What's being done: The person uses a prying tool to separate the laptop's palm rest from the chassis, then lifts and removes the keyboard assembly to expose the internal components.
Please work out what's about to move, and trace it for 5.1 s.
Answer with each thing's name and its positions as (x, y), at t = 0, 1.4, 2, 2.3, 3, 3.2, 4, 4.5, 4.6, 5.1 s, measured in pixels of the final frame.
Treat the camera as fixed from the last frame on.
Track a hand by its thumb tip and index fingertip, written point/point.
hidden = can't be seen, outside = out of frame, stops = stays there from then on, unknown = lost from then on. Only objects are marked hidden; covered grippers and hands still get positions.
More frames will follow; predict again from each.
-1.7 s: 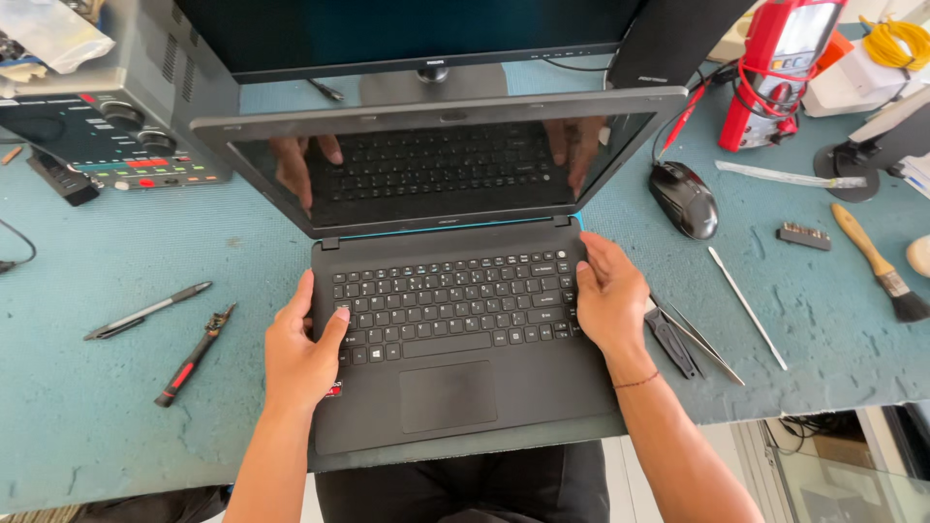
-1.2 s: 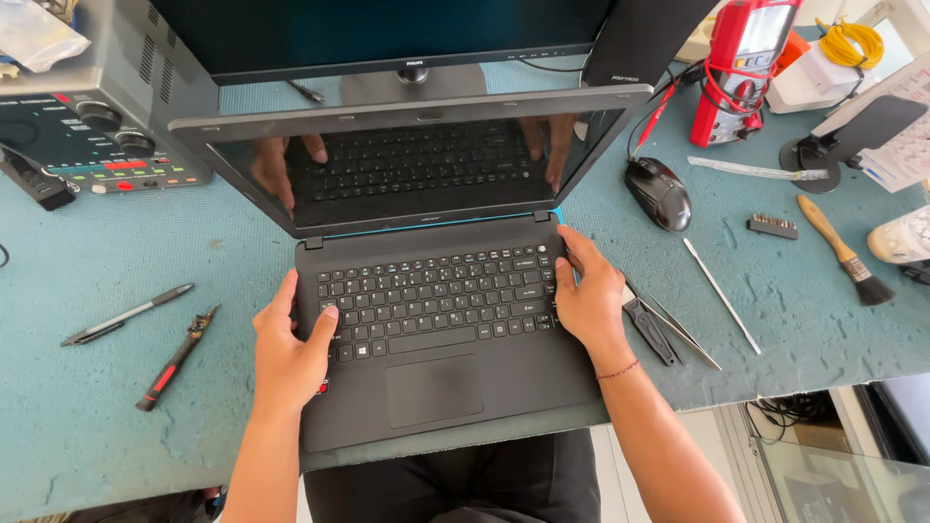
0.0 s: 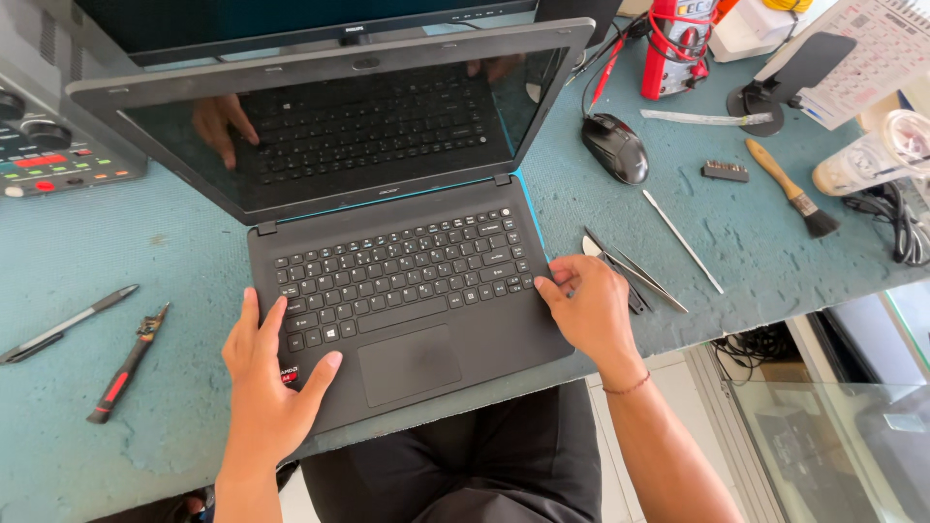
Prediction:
black-handled prying blade: (613, 273) (613, 273) (613, 273) (613, 273) (596, 263) (602, 260) (595, 251) (562, 208) (560, 205) (559, 198)
left hand: (334, 361)/(283, 300) (518, 371)/(499, 358) (521, 369)/(516, 350) (541, 370)/(540, 351) (574, 299)/(557, 251) (545, 239)/(544, 202) (508, 217)/(520, 195) (522, 224)/(527, 191) stops
right hand: (540, 282)/(551, 271) (538, 276)/(556, 286) (547, 287)/(565, 301) (601, 282)/(611, 273) (594, 278)/(603, 241) (597, 277)/(606, 239) (589, 260)/(601, 252) (557, 211)/(547, 198) (551, 209)/(544, 194) (554, 204)/(546, 188)

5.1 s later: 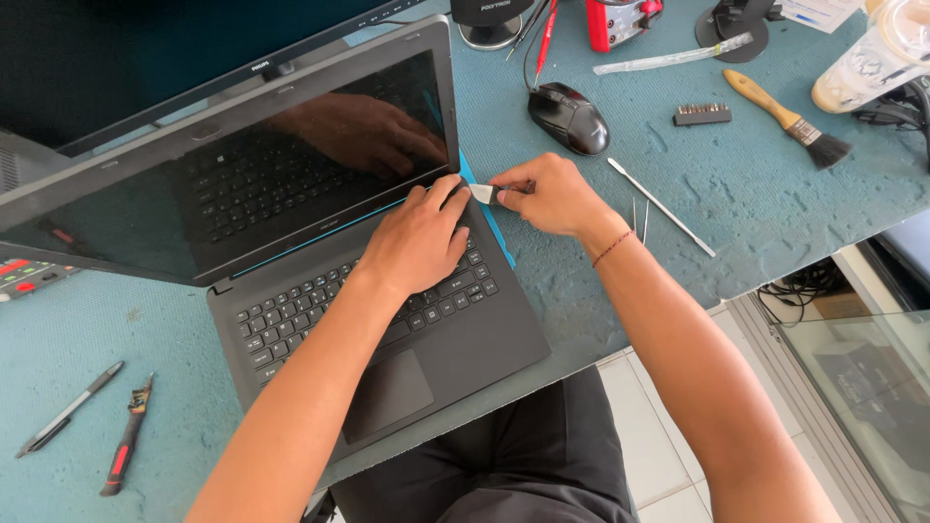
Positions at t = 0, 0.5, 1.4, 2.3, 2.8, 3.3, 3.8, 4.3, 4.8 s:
black-handled prying blade: (510, 190) (500, 190) (522, 225) (560, 306) (563, 307) (565, 316) (570, 337) (575, 404) (527, 428)
left hand: (462, 232)/(463, 192) (463, 233)/(466, 194) (469, 224)/(471, 191) (515, 281)/(507, 275) (524, 291)/(513, 292) (516, 300)/(517, 289) (544, 316)/(520, 293) (558, 305)/(522, 297) (575, 339)/(539, 321)
right hand: (505, 199)/(496, 182) (485, 190)/(472, 174) (494, 214)/(484, 207) (549, 307)/(532, 290) (550, 307)/(529, 300) (549, 314)/(532, 307) (558, 324)/(551, 333) (561, 362)/(554, 373) (528, 367)/(522, 377)

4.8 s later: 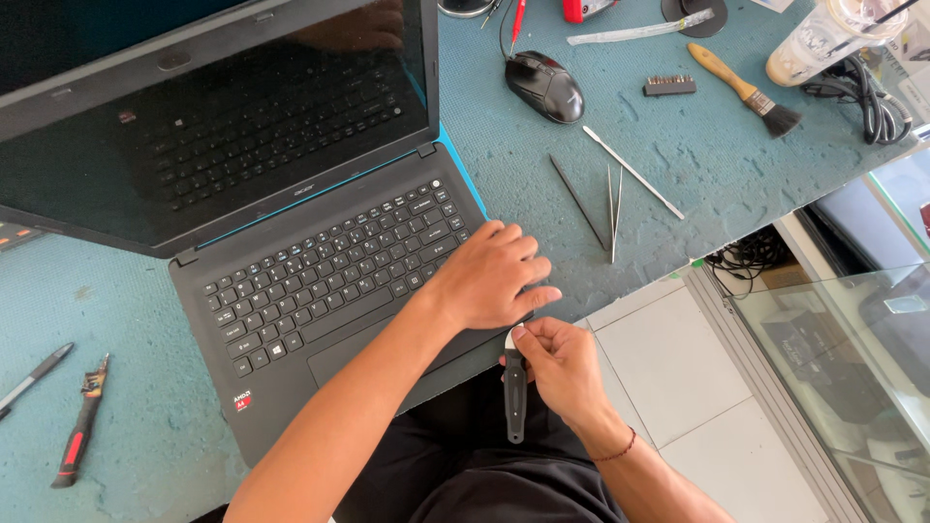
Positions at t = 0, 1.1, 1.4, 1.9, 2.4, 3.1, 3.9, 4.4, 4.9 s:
black-handled prying blade: (514, 385) (568, 341) (572, 333) (574, 323) (564, 319) (560, 315) (552, 326) (542, 334) (521, 350)
left hand: (559, 296)/(523, 282) (568, 287)/(528, 300) (569, 285)/(527, 299) (569, 285)/(527, 299) (539, 281)/(523, 274) (507, 261)/(502, 251) (516, 266)/(504, 261) (529, 277)/(508, 268) (534, 274)/(507, 269)
right hand: (512, 330)/(506, 340) (564, 346)/(555, 321) (565, 341)/(558, 330) (563, 336)/(557, 328) (554, 331)/(552, 329) (550, 330)/(552, 327) (545, 343)/(541, 329) (535, 344)/(529, 332) (512, 357)/(503, 343)

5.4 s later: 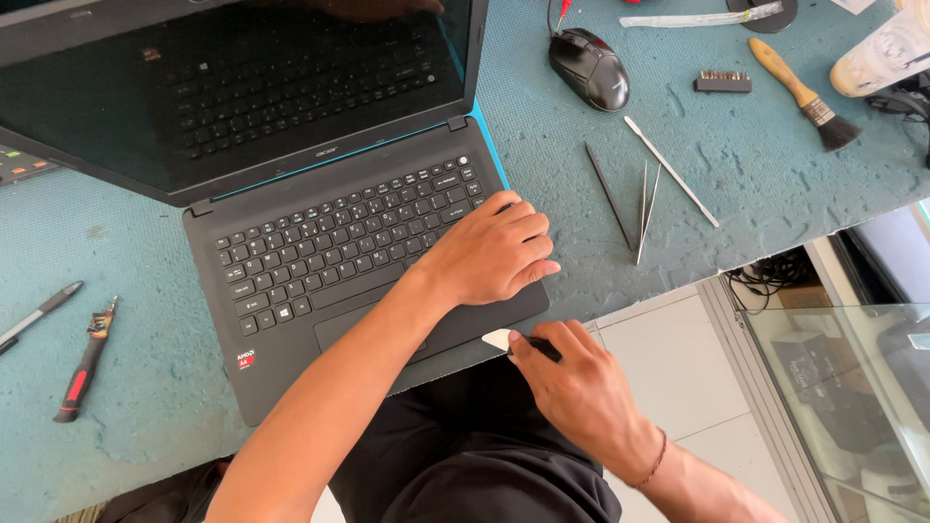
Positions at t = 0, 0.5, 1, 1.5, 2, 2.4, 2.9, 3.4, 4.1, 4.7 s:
black-handled prying blade: (529, 346) (492, 353) (474, 360) (442, 371) (453, 367) (435, 378) (438, 377) (441, 374) (397, 388) (374, 401)
left hand: (557, 265)/(529, 257) (556, 264)/(527, 257) (556, 268)/(531, 257) (572, 267)/(536, 256) (348, 325)/(342, 292) (304, 416)/(219, 358) (300, 409)/(218, 355) stops
right hand: (516, 345)/(517, 342) (482, 361)/(477, 350) (467, 359)/(461, 354) (426, 384)/(419, 368) (440, 378)/(436, 362) (425, 384)/(416, 373) (427, 382)/(418, 370) (430, 381)/(419, 367) (388, 400)/(378, 380) (363, 409)/(351, 394)

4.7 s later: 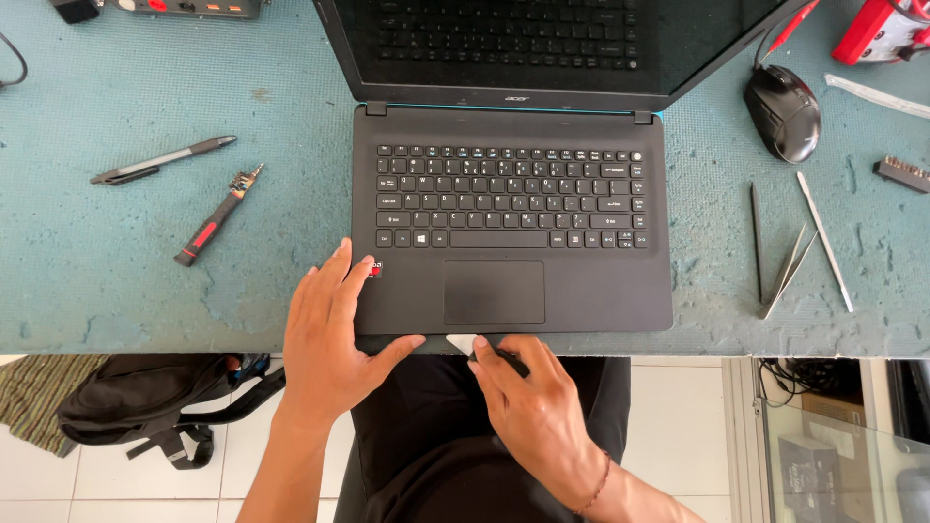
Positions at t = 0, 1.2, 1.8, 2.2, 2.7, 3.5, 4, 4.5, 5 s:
black-handled prying blade: (496, 356) (458, 357) (429, 354) (456, 368) (693, 342) (715, 334) (713, 334) (723, 328) (727, 303)
left hand: (421, 334)/(367, 261) (403, 337)/(368, 266) (382, 338)/(357, 262) (375, 329)/(348, 261) (406, 338)/(366, 261) (390, 351)/(353, 311) (384, 334)/(357, 320) (363, 326)/(340, 319) (393, 355)/(355, 326)
right hand: (478, 360)/(478, 341) (452, 361)/(449, 337) (452, 380)/(422, 333) (449, 376)/(441, 351) (648, 333)/(663, 339) (670, 330)/(683, 314) (669, 327)/(680, 315) (682, 322)/(688, 318) (721, 311)/(716, 288)

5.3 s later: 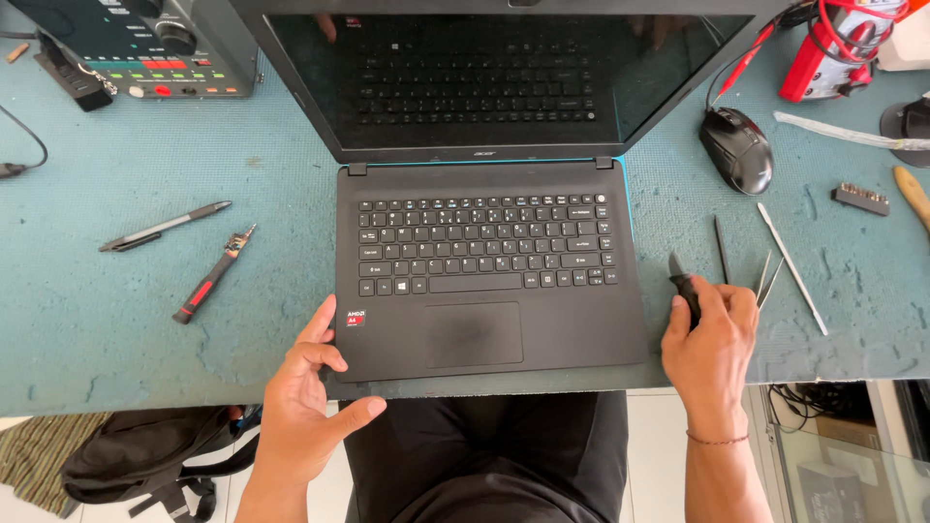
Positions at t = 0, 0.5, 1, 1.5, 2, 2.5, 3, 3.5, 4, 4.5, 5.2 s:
left hand: (378, 400)/(341, 375) (401, 400)/(368, 348) (401, 382)/(366, 347) (400, 395)/(357, 369) (376, 387)/(334, 373) (386, 387)/(345, 365) (384, 385)/(356, 368) (384, 384)/(367, 373) (383, 383)/(346, 319) (383, 387)/(352, 333) (385, 389)/(339, 337)
right hand: (682, 301)/(696, 277) (634, 333)/(660, 306) (626, 339)/(641, 322) (623, 346)/(647, 320) (630, 360)/(663, 323) (616, 368)/(657, 326) (611, 370)/(651, 328) (616, 368)/(653, 328) (620, 367)/(658, 331) (623, 369)/(667, 334) (621, 370)/(671, 333)

